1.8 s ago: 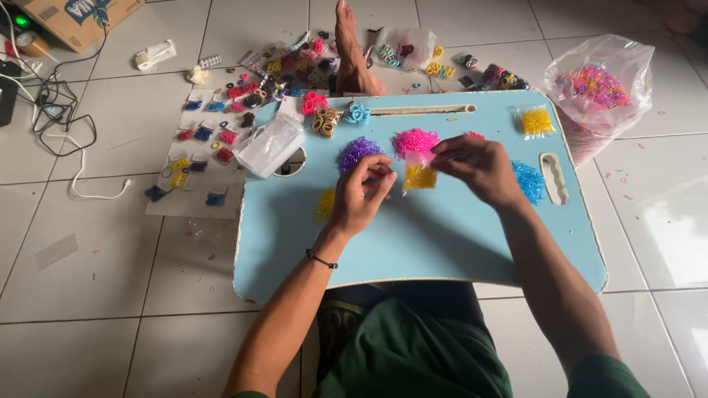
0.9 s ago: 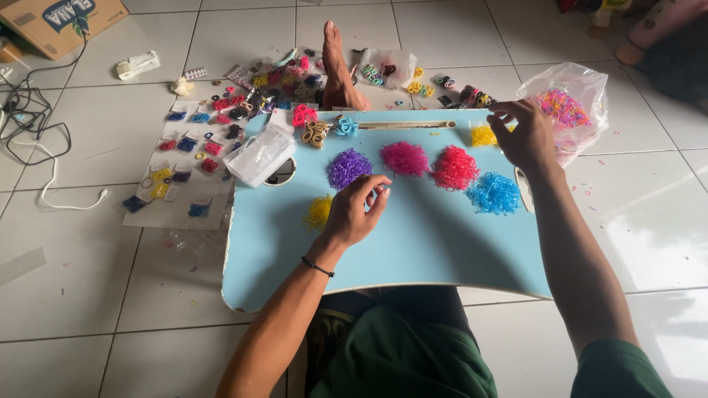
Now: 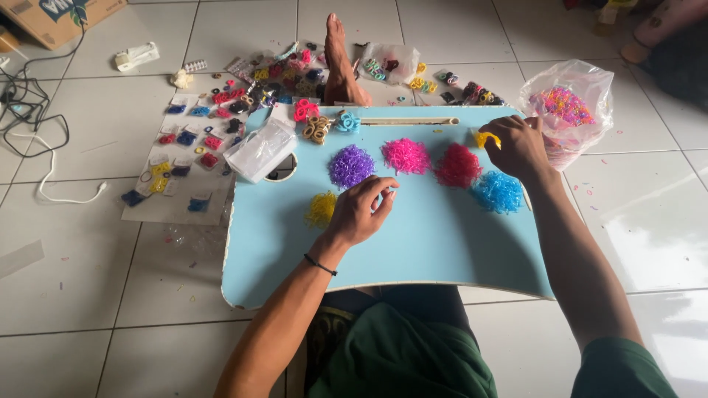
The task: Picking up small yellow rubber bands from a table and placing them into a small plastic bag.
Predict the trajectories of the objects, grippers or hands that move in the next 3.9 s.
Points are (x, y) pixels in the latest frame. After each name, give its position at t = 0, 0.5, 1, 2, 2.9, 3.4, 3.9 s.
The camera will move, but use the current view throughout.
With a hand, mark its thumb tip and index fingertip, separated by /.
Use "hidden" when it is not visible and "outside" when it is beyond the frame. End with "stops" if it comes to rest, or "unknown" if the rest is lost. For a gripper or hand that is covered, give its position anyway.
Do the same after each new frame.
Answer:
small plastic bag full of yellow rubber bands: (488, 138) (485, 136) (489, 133) (498, 128) stops
small clear plastic bag: hidden hidden hidden (172, 246) (196, 242) (195, 246) (115, 234)
left hand: (392, 193)/(398, 185) (392, 195)/(398, 188) (393, 198)/(398, 189) (306, 323)/(313, 328) (196, 252)/(199, 258) (192, 261)/(186, 265) (135, 254)/(97, 251)
right hand: (491, 141)/(482, 132) (475, 148)/(487, 128) (485, 126)/(500, 107) (399, 212)/(414, 220) (402, 207)/(413, 214) (408, 213)/(416, 219) (408, 209)/(415, 214)

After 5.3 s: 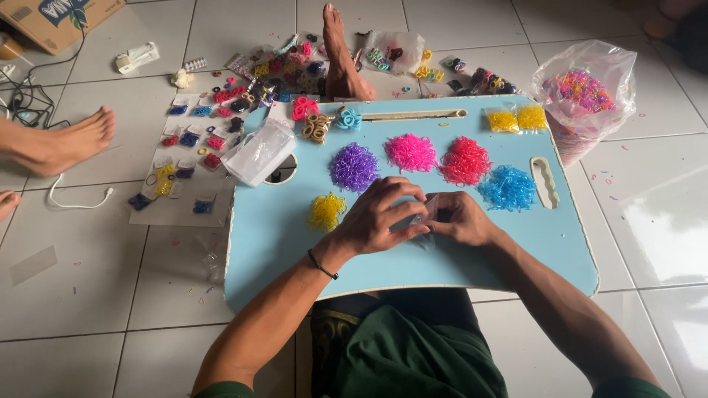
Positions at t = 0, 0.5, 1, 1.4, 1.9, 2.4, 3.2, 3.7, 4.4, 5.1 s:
small clear plastic bag: (427, 216) (417, 214) (432, 228) (430, 230) (436, 230) (436, 236) (435, 236) (422, 234) (426, 237) (433, 237)
left hand: (429, 226)/(429, 211) (417, 208)/(421, 205) (425, 218)/(427, 209) (426, 222)/(428, 221) (429, 244)/(425, 235) (431, 242)/(427, 242) (424, 241)/(425, 237) (314, 220)/(311, 207) (312, 223)/(309, 225) (421, 225)/(435, 225)
right hand: (422, 230)/(424, 227) (419, 227)/(409, 200) (429, 226)/(430, 222) (413, 238)/(406, 233) (426, 242)/(425, 219) (418, 252)/(415, 221) (420, 247)/(424, 231) (414, 236)/(420, 221) (416, 237)/(419, 224) (420, 238)/(425, 223)

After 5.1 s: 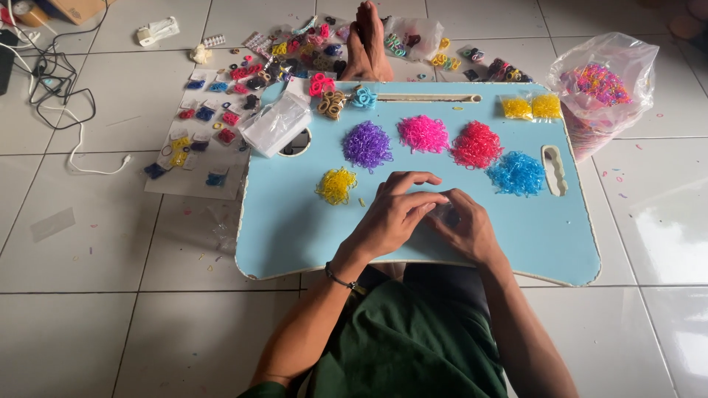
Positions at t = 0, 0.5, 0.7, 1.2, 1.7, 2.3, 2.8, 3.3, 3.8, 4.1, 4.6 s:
left hand: (433, 202)/(447, 203) (337, 199)/(327, 188) (331, 198)/(327, 196) (325, 189)/(322, 190) (344, 180)/(340, 181) (440, 203)/(443, 205) (328, 203)/(316, 195) (324, 202)/(322, 202) (379, 196)/(375, 196) (436, 208)/(435, 206) (428, 225)/(430, 217)
right hand: (430, 219)/(436, 205) (426, 217)/(431, 206) (426, 216)/(432, 204) (426, 218)/(430, 206) (425, 218)/(432, 206) (429, 220)/(435, 204) (425, 219)/(431, 207) (426, 219)/(430, 207) (426, 220)/(431, 208) (425, 223)/(432, 207) (460, 195)/(455, 189)

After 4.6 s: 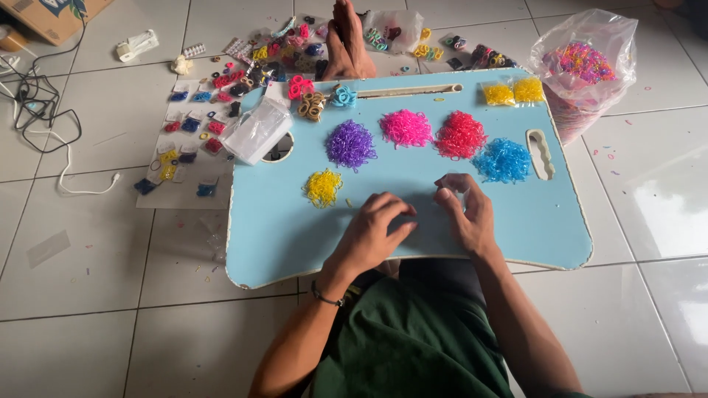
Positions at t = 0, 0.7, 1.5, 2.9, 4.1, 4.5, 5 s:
small clear plastic bag: (433, 210) (439, 206) (423, 208) stops
left hand: (412, 224)/(413, 216) (427, 204)/(422, 201) (418, 203)/(407, 208) (338, 189)/(329, 170) (291, 196)/(291, 195) (292, 196)/(293, 193) (312, 166)/(311, 165)
right hand: (442, 191)/(438, 185) (421, 214)/(433, 196) (415, 221)/(419, 197) (418, 220)/(423, 204) (413, 222)/(414, 202) (412, 220)/(417, 186) (413, 219)/(419, 183)

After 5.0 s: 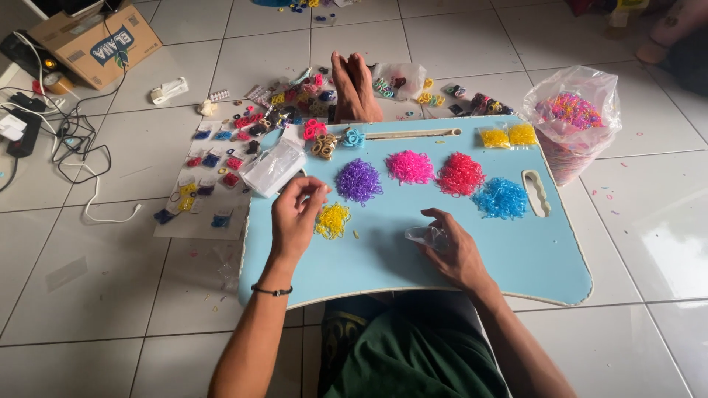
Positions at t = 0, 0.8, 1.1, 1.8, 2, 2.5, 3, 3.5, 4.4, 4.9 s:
left hand: (326, 189)/(324, 189) (411, 189)/(413, 188) (421, 219)/(420, 218) (357, 209)/(352, 212) (323, 224)/(315, 222) (318, 226)/(315, 225) (348, 201)/(346, 198) (423, 216)/(422, 215) (313, 233)/(310, 232) (314, 231)/(305, 228)

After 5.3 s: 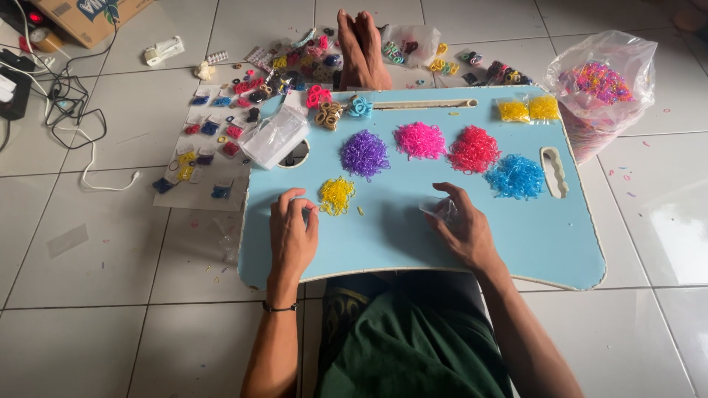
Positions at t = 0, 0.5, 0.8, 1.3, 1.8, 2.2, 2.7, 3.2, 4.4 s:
small clear plastic bag: (438, 209) (438, 210) (437, 211) (437, 210) (437, 209) (452, 210) (424, 217) (398, 211) (403, 215)
left hand: (317, 211)/(312, 212) (320, 210)/(315, 209) (317, 194)/(316, 196) (324, 193)/(327, 189) (396, 193)/(399, 177) (444, 207)/(448, 201) (415, 228)/(415, 214) (381, 226)/(382, 219) (383, 220)/(384, 216)
right hand: (428, 218)/(438, 187) (428, 220)/(438, 187) (427, 218)/(436, 185) (427, 218)/(435, 184) (429, 217)/(436, 182) (436, 220)/(441, 184) (432, 207)/(402, 187) (429, 175)/(408, 192) (420, 191)/(407, 164)

